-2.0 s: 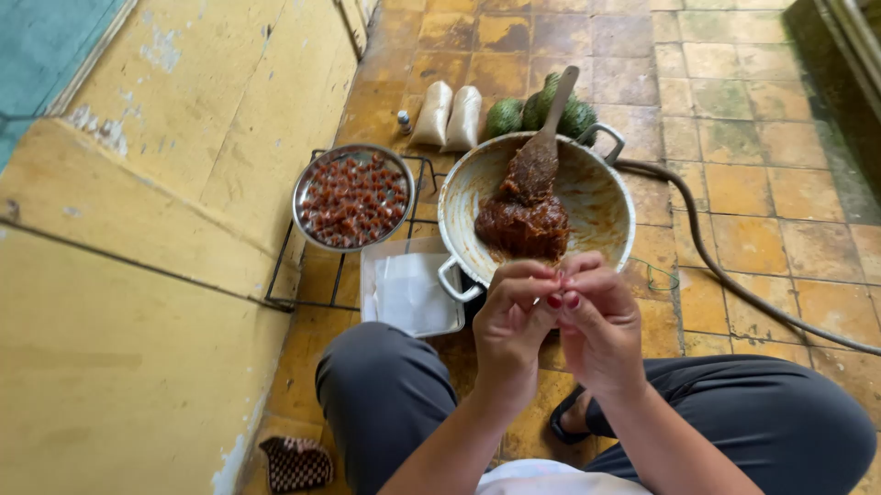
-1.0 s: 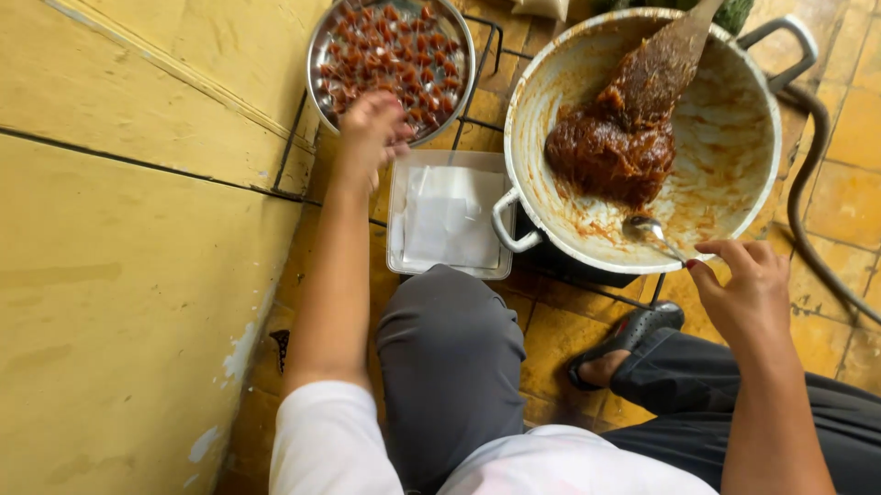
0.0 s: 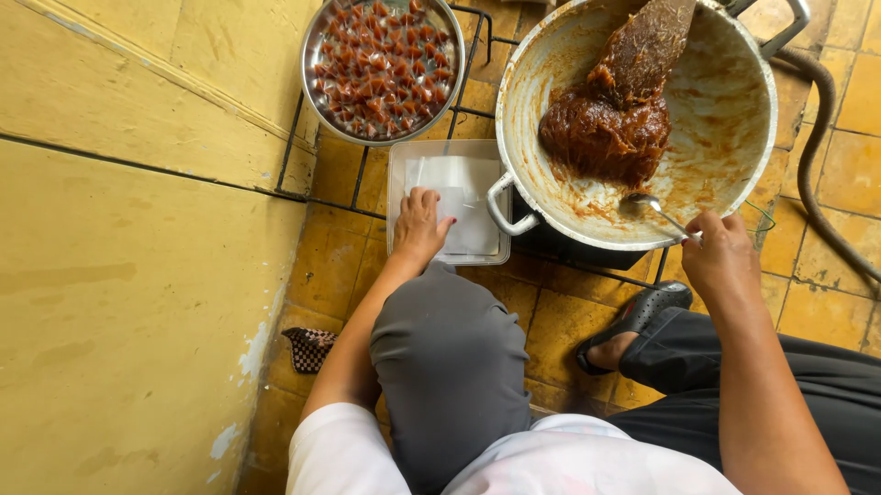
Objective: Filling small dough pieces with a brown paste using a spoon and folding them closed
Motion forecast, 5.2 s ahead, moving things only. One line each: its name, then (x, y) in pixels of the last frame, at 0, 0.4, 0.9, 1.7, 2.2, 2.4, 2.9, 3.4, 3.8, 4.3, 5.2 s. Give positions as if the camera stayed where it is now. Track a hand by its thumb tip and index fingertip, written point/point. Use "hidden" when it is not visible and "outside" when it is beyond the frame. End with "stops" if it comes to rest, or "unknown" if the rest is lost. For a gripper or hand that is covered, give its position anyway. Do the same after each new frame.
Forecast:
small metal spoon: (659, 213) (659, 212) (658, 212) (656, 206) (643, 193) (623, 176) (611, 180) (612, 179) (609, 185) (625, 179) (619, 180)
clear wrapper with brown paste filling: hidden hidden (415, 177) (429, 193) (511, 264) (506, 244) stops
left hand: (452, 219)/(435, 202) (435, 207)/(434, 202) (429, 214)/(427, 192) (421, 194)/(426, 183) (502, 267)/(513, 262) (499, 242)/(495, 262) (496, 232)/(499, 236) (499, 232)/(500, 242) stops
right hand: (684, 241)/(691, 230) (684, 240)/(688, 231) (682, 238)/(684, 227) (670, 226)/(674, 213) (663, 219)/(651, 206) (654, 215)/(628, 187) (643, 215)/(614, 184) (646, 215)/(622, 179) (626, 204)/(612, 190) (642, 202)/(626, 187) (662, 209)/(627, 180)

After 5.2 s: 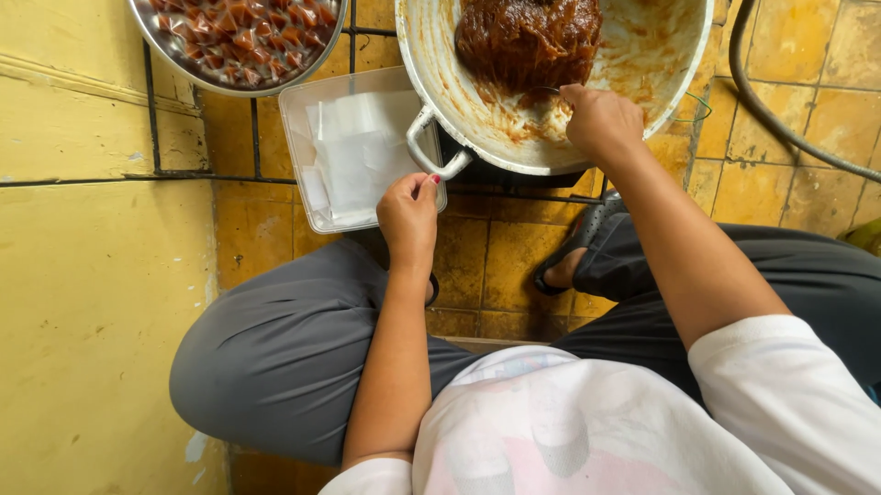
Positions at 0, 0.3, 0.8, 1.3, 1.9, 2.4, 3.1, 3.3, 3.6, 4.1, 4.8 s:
small metal spoon: (552, 91) (543, 106) (546, 96) (531, 103) (543, 115) (558, 118) (549, 122) (545, 120) (548, 109) (549, 109) (577, 138)
clear wrapper with brown paste filling: (439, 183) (438, 183) (438, 182) (438, 182) (439, 181) (439, 181) (439, 180) (437, 176) (440, 178) (439, 179) (467, 186)
left hand: (431, 178)/(434, 190) (431, 177)/(434, 191) (432, 176)/(434, 189) (433, 179)/(434, 184) (433, 174)/(435, 187) (432, 174)/(436, 190) (434, 178)/(435, 184) (431, 174)/(432, 179) (431, 174)/(432, 180) (432, 176)/(431, 183) (471, 191)/(467, 154)
right hand: (601, 119)/(561, 90) (573, 127)/(549, 111) (575, 116)/(553, 103) (556, 127)/(534, 122) (573, 122)/(547, 116) (595, 119)/(562, 117) (570, 133)/(554, 132) (569, 140)/(553, 128) (571, 128)/(554, 113) (568, 142)/(560, 127) (611, 193)/(592, 135)

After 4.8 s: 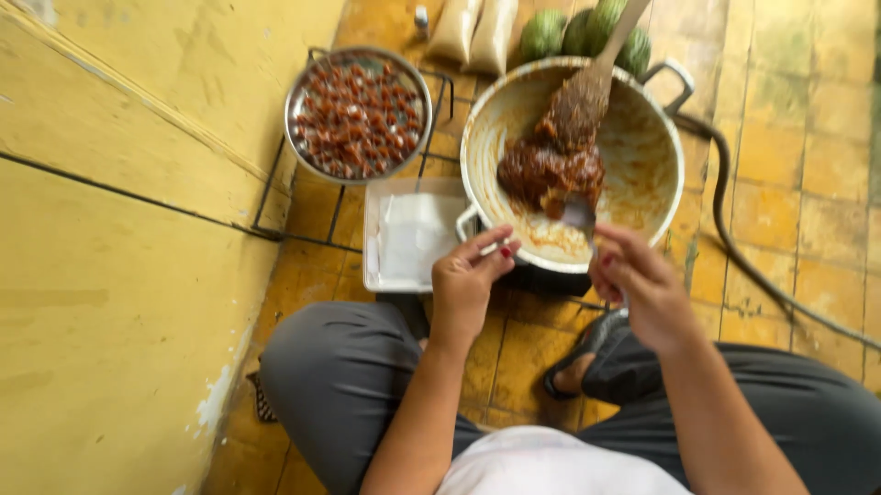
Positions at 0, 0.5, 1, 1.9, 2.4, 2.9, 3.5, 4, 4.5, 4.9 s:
small metal spoon: (586, 227) (576, 255) (581, 276) (663, 208) (594, 233) (620, 244) stops
clear wrapper with brown paste filling: (507, 247) (541, 245) (548, 260) (537, 247) (538, 243) (565, 266) (605, 290) (643, 330) (661, 350) (671, 358)
left hand: (509, 251)/(509, 226) (541, 269)/(525, 220) (546, 284)/(527, 235) (533, 262)/(510, 223) (517, 251)/(518, 231) (539, 259)/(542, 255) (602, 311)/(595, 264) (646, 357)/(640, 315) (656, 377)/(651, 335) (666, 377)/(671, 342)
right hand: (611, 268)/(597, 225) (596, 299)/(589, 267) (595, 301)/(591, 278) (664, 255)/(671, 218) (601, 240)/(602, 237) (586, 276)/(579, 256) (648, 296)/(617, 259) (677, 349)/(681, 352) (713, 370)/(747, 341) (715, 364)/(627, 272)

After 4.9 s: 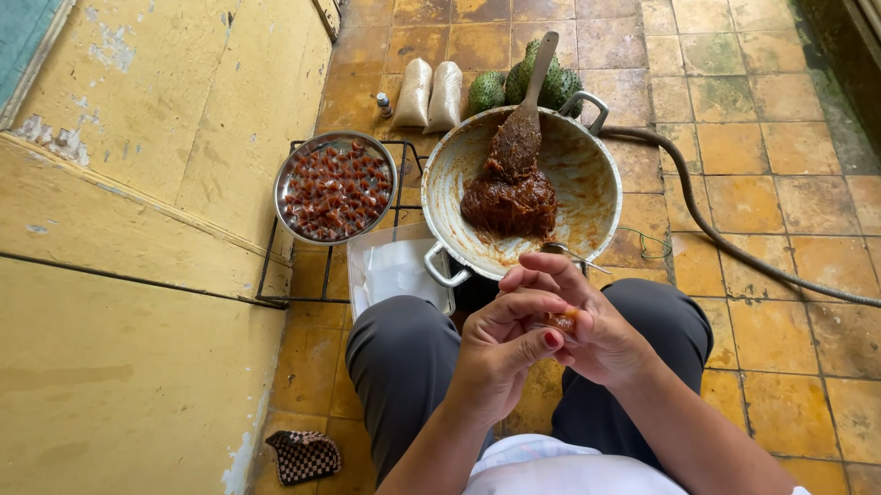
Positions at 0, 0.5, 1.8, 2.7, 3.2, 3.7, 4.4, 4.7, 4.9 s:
clear wrapper with brown paste filling: (562, 322) (553, 293) (540, 271) (555, 270) (561, 272) (552, 272) (570, 272) (569, 273) (558, 275)
left hand: (557, 337)/(561, 309) (540, 311)/(546, 281) (524, 271)/(529, 259) (546, 282)/(548, 266) (554, 291)/(551, 283) (532, 287)/(543, 272) (564, 292)/(562, 280) (566, 291)/(562, 280) (543, 279)/(546, 267)
right hand: (583, 315)/(525, 262) (576, 320)/(573, 282) (555, 291)/(552, 264) (570, 282)/(566, 264) (573, 290)/(572, 282) (572, 276)/(572, 275) (577, 287)/(577, 283) (578, 286)/(578, 280) (576, 281)/(567, 267)

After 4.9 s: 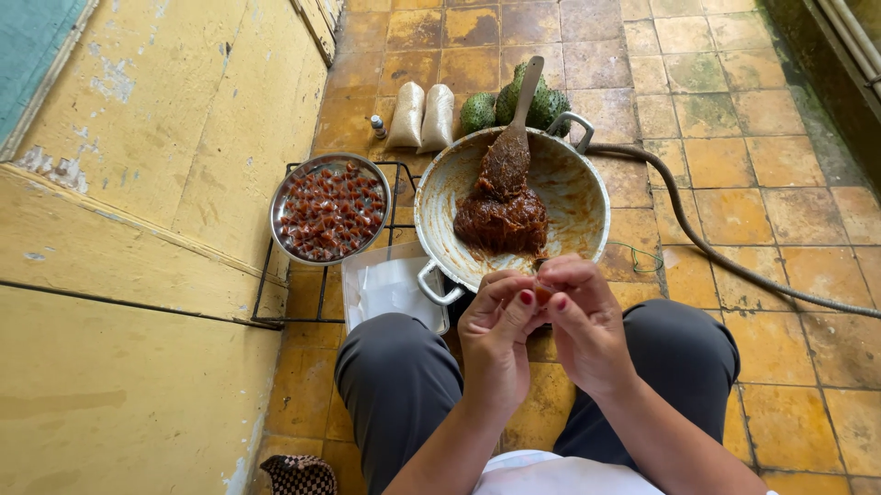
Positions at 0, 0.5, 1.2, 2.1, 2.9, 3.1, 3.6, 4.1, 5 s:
clear wrapper with brown paste filling: (542, 293) (528, 283) (528, 297) (552, 306) (557, 313) (551, 310) (316, 261) (317, 235) hidden
left hand: (528, 297)/(531, 285) (514, 295)/(518, 268) (517, 303)/(516, 274) (533, 308)/(539, 304) (553, 336)/(549, 329) (548, 327)/(543, 320) (305, 268)/(307, 253) (331, 239)/(305, 228) (385, 293)/(385, 294)
right hand: (560, 299)/(551, 285) (534, 286)/(533, 271) (543, 293)/(541, 298) (580, 286)/(560, 278) (568, 334)/(567, 324) (563, 325)/(563, 317) (579, 306)/(573, 290) (577, 308)/(572, 293) (575, 312)/(570, 300)

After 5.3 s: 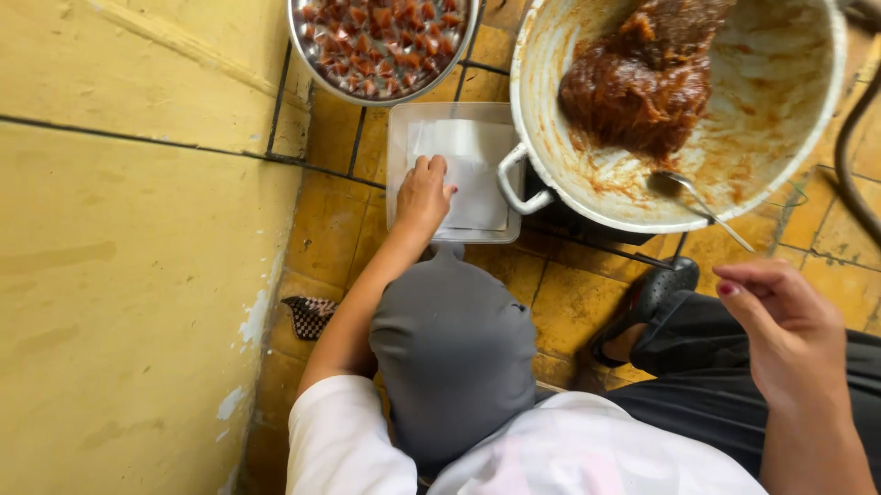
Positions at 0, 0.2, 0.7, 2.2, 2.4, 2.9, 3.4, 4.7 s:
small metal spoon: (701, 203) (701, 203) (686, 185) (674, 183) (673, 182) (669, 171) (598, 119) (592, 144)
clear plastic wrapper sheet: hidden hidden hidden (432, 148) (424, 143) (426, 148) (509, 197) (503, 204)
left hand: (455, 189)/(441, 175) (445, 178)/(442, 170) (439, 167)/(441, 167) (447, 164)/(450, 165) (433, 172)/(435, 155) (409, 148)/(420, 117) (496, 206)/(519, 209) (497, 209)/(483, 211)
right hand: (724, 287)/(729, 272) (712, 265)/(710, 253) (711, 218)/(716, 210) (690, 211)/(690, 206) (690, 214)/(690, 207) (679, 213)/(678, 191) (620, 163)/(609, 130) (626, 163)/(605, 150)

